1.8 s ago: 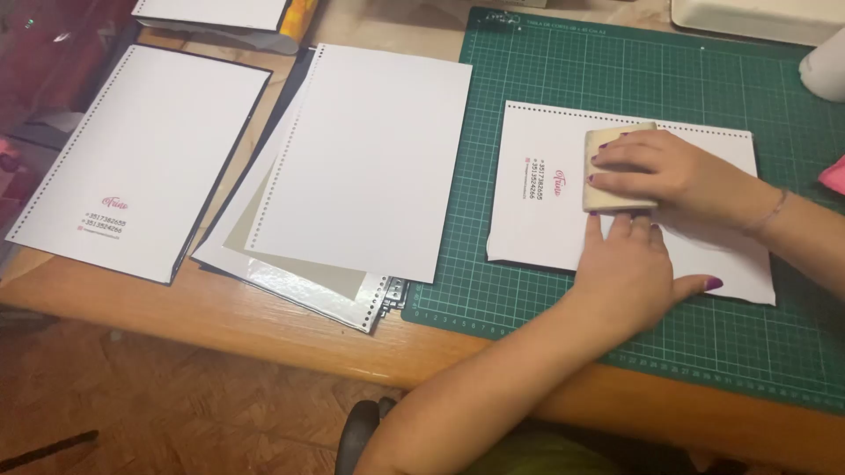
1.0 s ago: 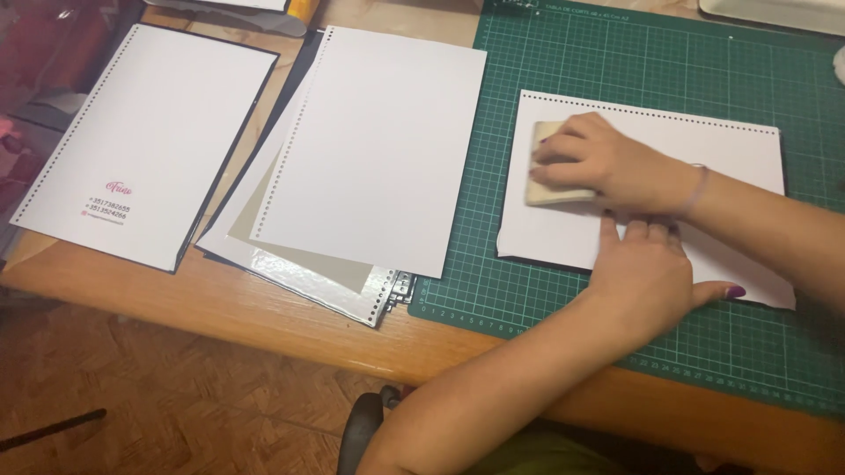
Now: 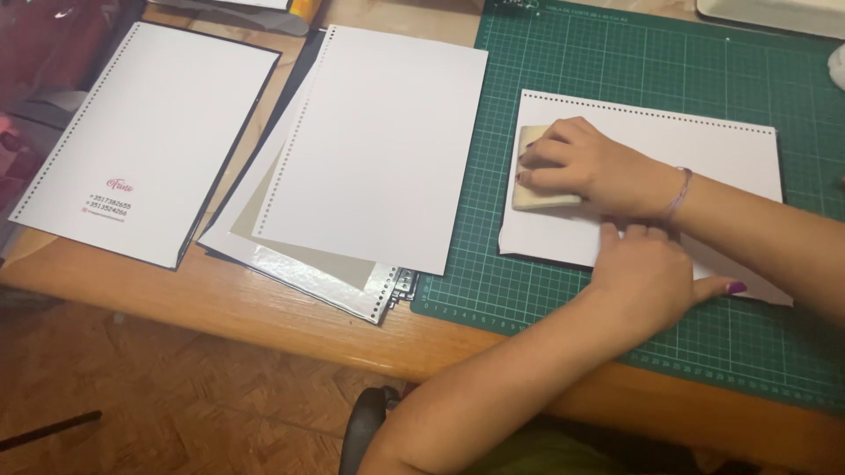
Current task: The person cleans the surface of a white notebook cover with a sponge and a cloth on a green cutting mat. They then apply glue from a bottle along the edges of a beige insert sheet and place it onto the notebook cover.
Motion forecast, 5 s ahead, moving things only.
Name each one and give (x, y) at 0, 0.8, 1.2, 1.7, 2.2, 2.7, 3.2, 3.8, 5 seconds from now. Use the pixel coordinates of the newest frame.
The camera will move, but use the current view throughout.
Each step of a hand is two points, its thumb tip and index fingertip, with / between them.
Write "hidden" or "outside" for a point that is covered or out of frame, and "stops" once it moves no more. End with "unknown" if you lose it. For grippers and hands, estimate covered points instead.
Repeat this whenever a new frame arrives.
beige rectangular sponge: (548, 168) (564, 116) (777, 90) (735, 125) (751, 169) (740, 183) (743, 237) (736, 271) (746, 231)
left hand: (739, 283)/(671, 225) (738, 283)/(667, 213) (674, 193)/(678, 147) (667, 204)/(670, 113) stops
right hand: (539, 190)/(530, 185) (558, 139)/(542, 130) (790, 102)/(775, 60) (752, 136)/(738, 116) (769, 179)/(753, 157) (766, 196)/(752, 177) (768, 251)/(754, 232) (767, 278)/(739, 262) (717, 270)/(689, 276)

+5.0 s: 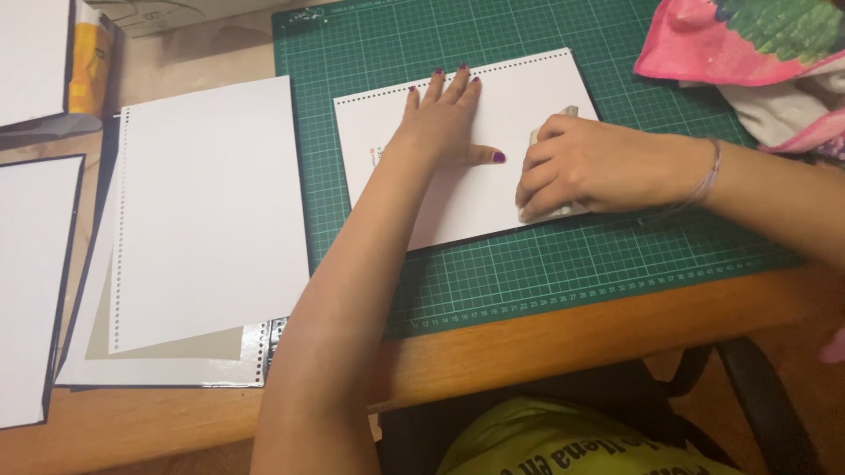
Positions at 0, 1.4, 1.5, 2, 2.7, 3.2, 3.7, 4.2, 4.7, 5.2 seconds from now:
beige rectangular sponge: (552, 165) (471, 177) (446, 194) (434, 194) (516, 179) (431, 194) (491, 190) (516, 186) (538, 175) (562, 172)
left hand: (503, 161)/(475, 78) (421, 171)/(418, 86) (405, 194)/(402, 105) (388, 207)/(391, 116) (389, 208)/(394, 120) (388, 208)/(394, 117) (388, 209)/(393, 119) (427, 183)/(425, 100) (465, 205)/(482, 118) (463, 206)/(484, 121)
right hand: (544, 210)/(527, 224) (504, 173)/(454, 192) (477, 186)/(431, 211) (431, 242)/(422, 247) (513, 226)/(497, 233) (420, 242)/(412, 243) (485, 230)/(468, 240) (513, 225)/(494, 238) (537, 211)/(514, 227) (566, 210)/(534, 224)

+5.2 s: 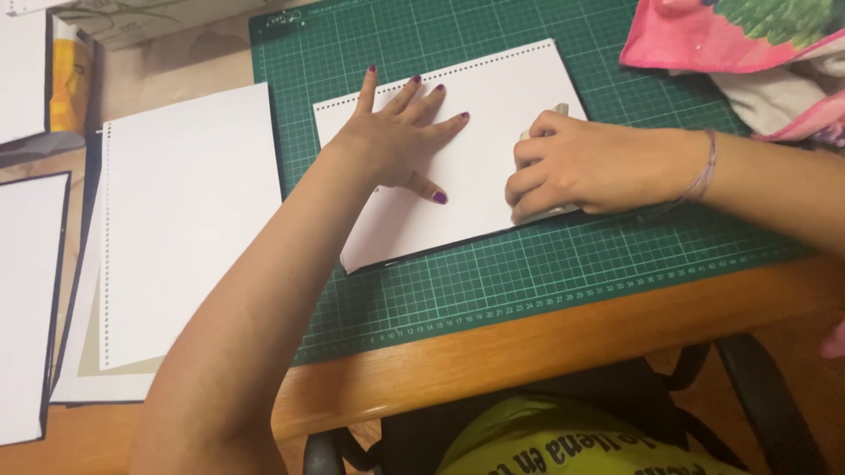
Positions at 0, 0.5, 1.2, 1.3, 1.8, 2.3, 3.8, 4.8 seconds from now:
beige rectangular sponge: (543, 166) (580, 157) (625, 144) (623, 143) (631, 136) (596, 37) outside outside
pink and white printed cloth: (750, 55) (750, 55) (750, 55) (750, 55) (750, 55) (750, 55) (750, 55) (818, 31)
left hand: (447, 204)/(466, 115) (446, 202)/(468, 115) (450, 203)/(469, 116) (449, 201)/(470, 115) (451, 202)/(470, 114) (468, 157)/(470, 62) (412, 2)/(424, 24) (497, 80)/(486, 92)
right hand: (551, 204)/(518, 219) (587, 199)/(552, 213) (649, 181)/(602, 202) (648, 183)/(603, 202) (654, 177)/(617, 196) (602, 39)/outside (484, 15)/(500, 18) (652, 32)/(657, 22)

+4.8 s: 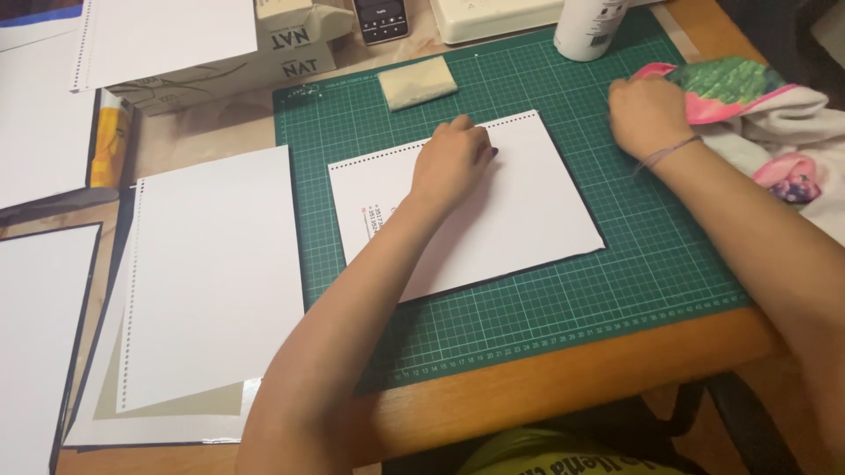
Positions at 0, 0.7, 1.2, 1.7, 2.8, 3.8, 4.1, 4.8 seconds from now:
pink and white printed cloth: (753, 121) (706, 134) (709, 121) (675, 118) (660, 119) (716, 119) stops
left hand: (490, 150)/(480, 159) (571, 110)/(573, 119) (566, 91)/(562, 130) (554, 91)/(554, 123) (508, 169)/(496, 122) (503, 173)/(506, 138) stops
right hand: (622, 108)/(626, 101) (624, 79)/(597, 85) (617, 58)/(602, 62) (573, 82)/(581, 54) (558, 104)/(531, 87) (553, 106)/(531, 98) (561, 119)/(535, 115) (565, 118)/(533, 118)

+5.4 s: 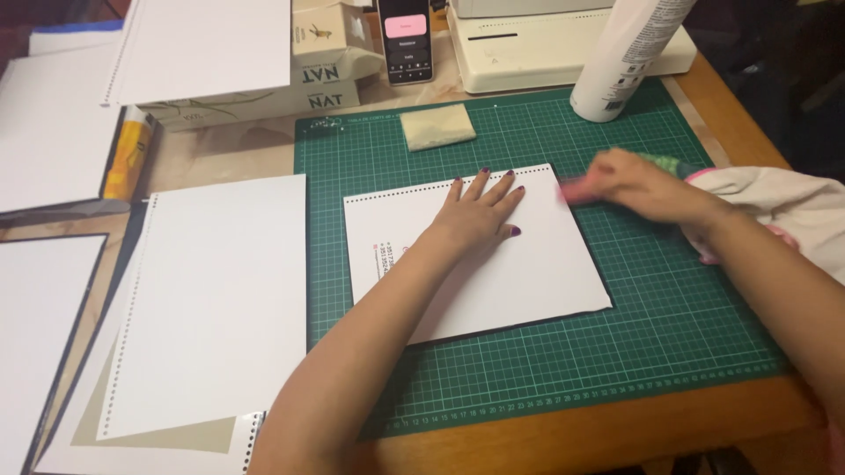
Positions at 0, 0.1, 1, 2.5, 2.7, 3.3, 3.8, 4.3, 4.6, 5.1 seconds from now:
pink and white printed cloth: (746, 205) (745, 207) (740, 234) (754, 249) (749, 248) (751, 248) (686, 203) (665, 189) (660, 186) (679, 177)
left hand: (516, 229)/(520, 189) (517, 230)/(521, 190) (517, 228)/(521, 187) (516, 228)/(521, 190) (516, 230)/(523, 190) (517, 230)/(523, 189) (562, 208)/(556, 188) (572, 160)/(563, 187) (559, 150)/(555, 177) (562, 169)/(577, 128)
right hand: (586, 188)/(559, 196) (581, 175)/(544, 173) (621, 258)/(576, 263) (617, 298)/(578, 311) (631, 297)/(593, 318) (632, 254)/(605, 265) (608, 165)/(593, 122) (630, 170)/(629, 139) (662, 167)/(659, 174) (726, 111)/(722, 59)

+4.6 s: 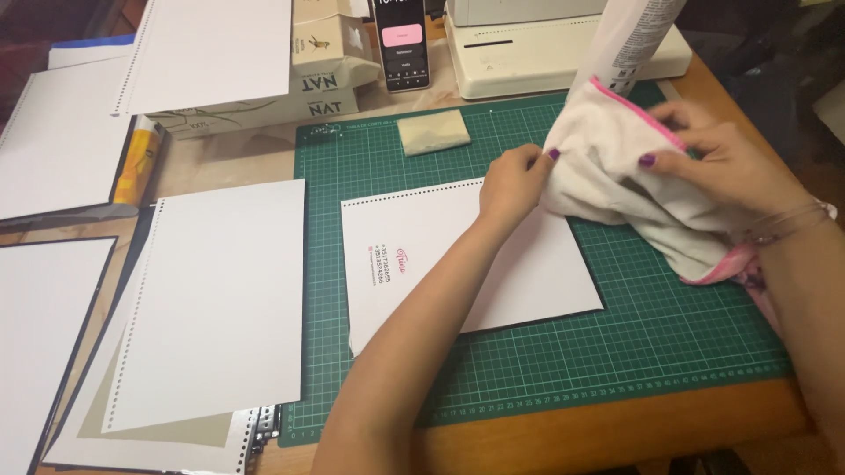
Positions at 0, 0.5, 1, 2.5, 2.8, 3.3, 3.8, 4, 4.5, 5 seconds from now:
pink and white printed cloth: (647, 185) (663, 175) (643, 250) (713, 230) (673, 221) (544, 259) (462, 260) (445, 267) (453, 250) (451, 261)
left hand: (549, 150)/(546, 177) (554, 170)/(569, 129) (453, 280)/(464, 206) (457, 286)/(468, 203) (485, 282)/(487, 192) (541, 379)/(512, 324) (529, 367)/(518, 316) (529, 364)/(520, 316) (490, 357)/(477, 337) (474, 376)/(446, 324)
right hand: (647, 165)/(645, 173) (706, 110)/(702, 59) (512, 282)/(508, 280) (644, 275)/(628, 276) (619, 213)/(592, 202) (477, 311)/(469, 316) (396, 319)/(387, 328) (377, 326)/(368, 336) (382, 288)/(373, 292) (383, 323)/(388, 323)

